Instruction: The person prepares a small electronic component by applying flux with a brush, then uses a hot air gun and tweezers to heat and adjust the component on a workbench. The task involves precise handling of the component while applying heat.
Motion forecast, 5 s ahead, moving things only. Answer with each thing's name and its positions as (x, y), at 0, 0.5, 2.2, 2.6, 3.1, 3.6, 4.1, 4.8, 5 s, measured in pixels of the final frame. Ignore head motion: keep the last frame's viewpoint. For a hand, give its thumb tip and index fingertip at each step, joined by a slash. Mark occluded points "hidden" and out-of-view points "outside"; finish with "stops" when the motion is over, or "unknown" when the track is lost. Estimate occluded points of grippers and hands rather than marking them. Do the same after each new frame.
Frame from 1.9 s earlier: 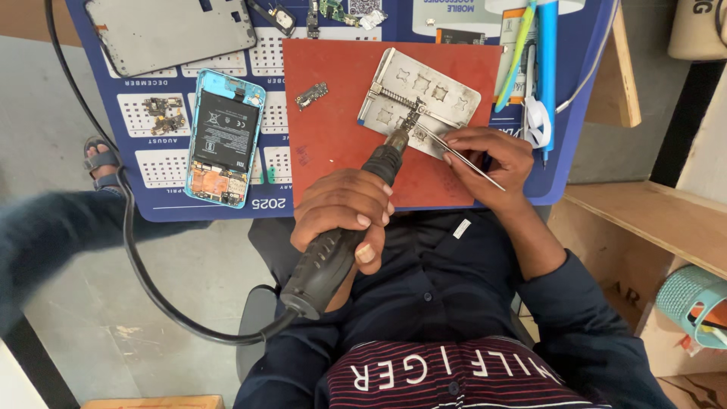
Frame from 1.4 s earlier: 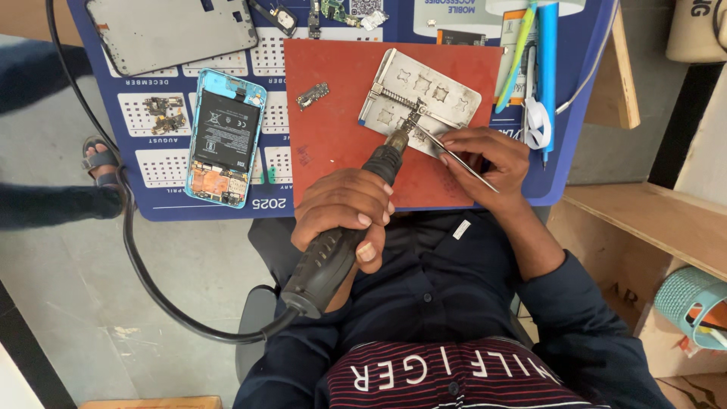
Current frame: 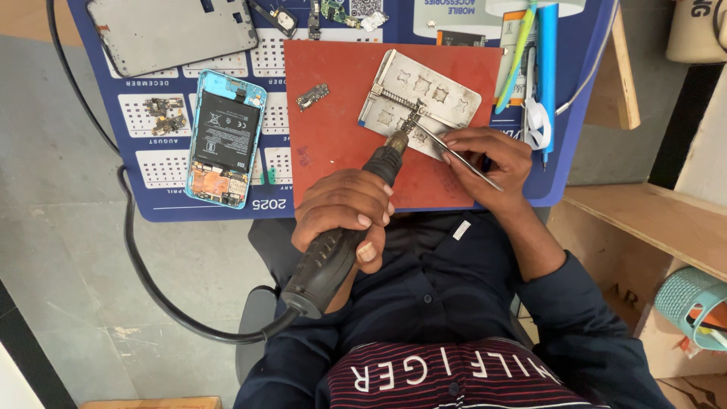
metal tweezers: (461, 158) (462, 158) (461, 158) (457, 157) (458, 157) (458, 157) (461, 159) (472, 154) (504, 143)
right hand: (445, 151)/(454, 144) (446, 149)/(455, 142) (445, 150)/(454, 143) (442, 151)/(450, 144) (442, 152)/(450, 144) (443, 151)/(450, 143) (445, 152)/(452, 144) (457, 152)/(461, 142) (488, 138)/(491, 129)

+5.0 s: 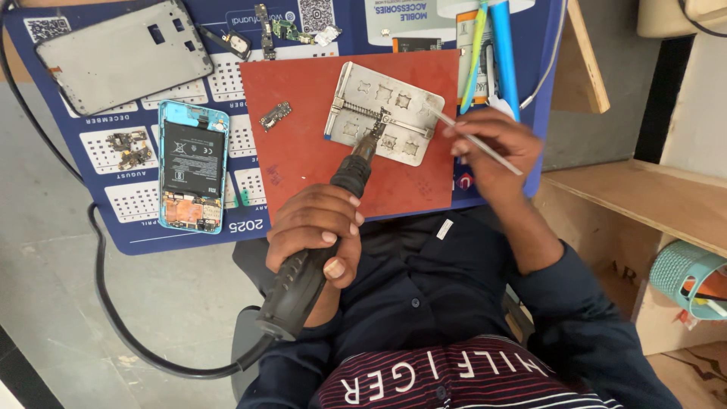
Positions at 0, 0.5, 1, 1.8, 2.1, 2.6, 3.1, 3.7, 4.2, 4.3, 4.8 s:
metal tweezers: (475, 141) (495, 110) (507, 103) (471, 154) (446, 158) (442, 157) (436, 158) stops
right hand: (459, 137)/(461, 128) (468, 109)/(462, 121) (487, 102)/(480, 109) (444, 150)/(445, 143) (423, 152)/(424, 142) (425, 153)/(425, 141) (418, 152)/(422, 142) stops

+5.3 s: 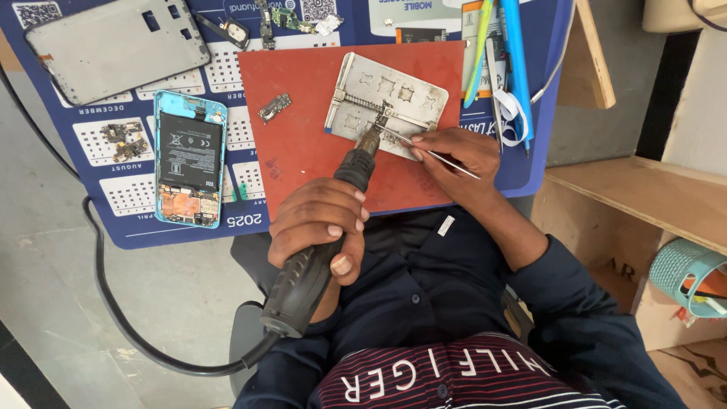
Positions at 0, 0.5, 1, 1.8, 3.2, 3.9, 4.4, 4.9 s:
metal tweezers: (432, 153) (434, 153) (433, 153) (433, 153) (445, 153) (464, 144) (468, 132) (459, 140)
right hand: (417, 147)/(419, 138) (417, 146)/(421, 139) (416, 147)/(421, 140) (417, 147)/(420, 138) (428, 145)/(434, 134) (445, 135)/(448, 119) (451, 127)/(453, 117) (444, 137)/(448, 126)

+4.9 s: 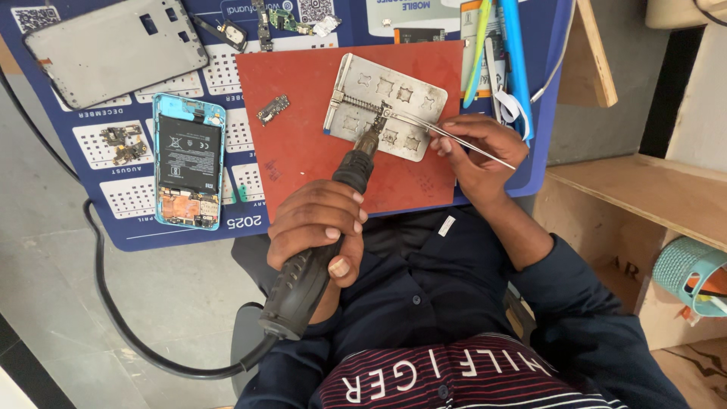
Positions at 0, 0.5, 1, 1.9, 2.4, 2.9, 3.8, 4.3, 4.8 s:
metal tweezers: (459, 140) (459, 142) (447, 150) (436, 154) stops
left hand: (345, 256)/(328, 231) (346, 256)/(329, 231) (337, 267)/(321, 232) (337, 275)/(319, 235) unknown
right hand: (443, 137)/(448, 125) (441, 139)/(447, 130) (429, 147)/(438, 137) (417, 152)/(422, 139) stops

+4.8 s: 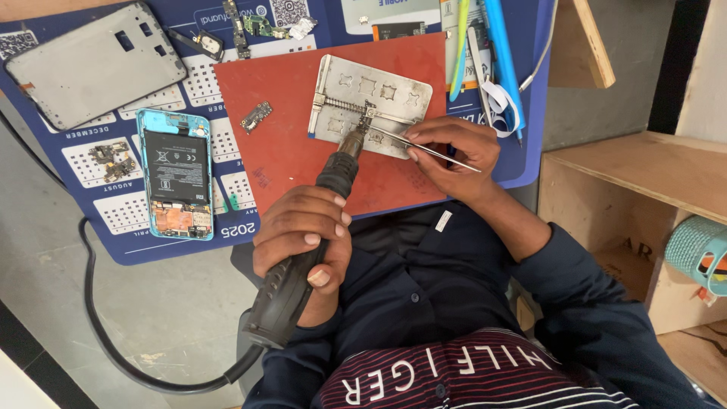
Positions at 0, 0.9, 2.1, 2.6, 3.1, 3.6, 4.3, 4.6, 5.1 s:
left hand: (323, 278)/(306, 237) (325, 278)/(308, 237) (326, 274)/(310, 239) (324, 275)/(309, 239) (324, 277)/(310, 238) (328, 269)/(314, 236) (344, 249)/(325, 229) stops

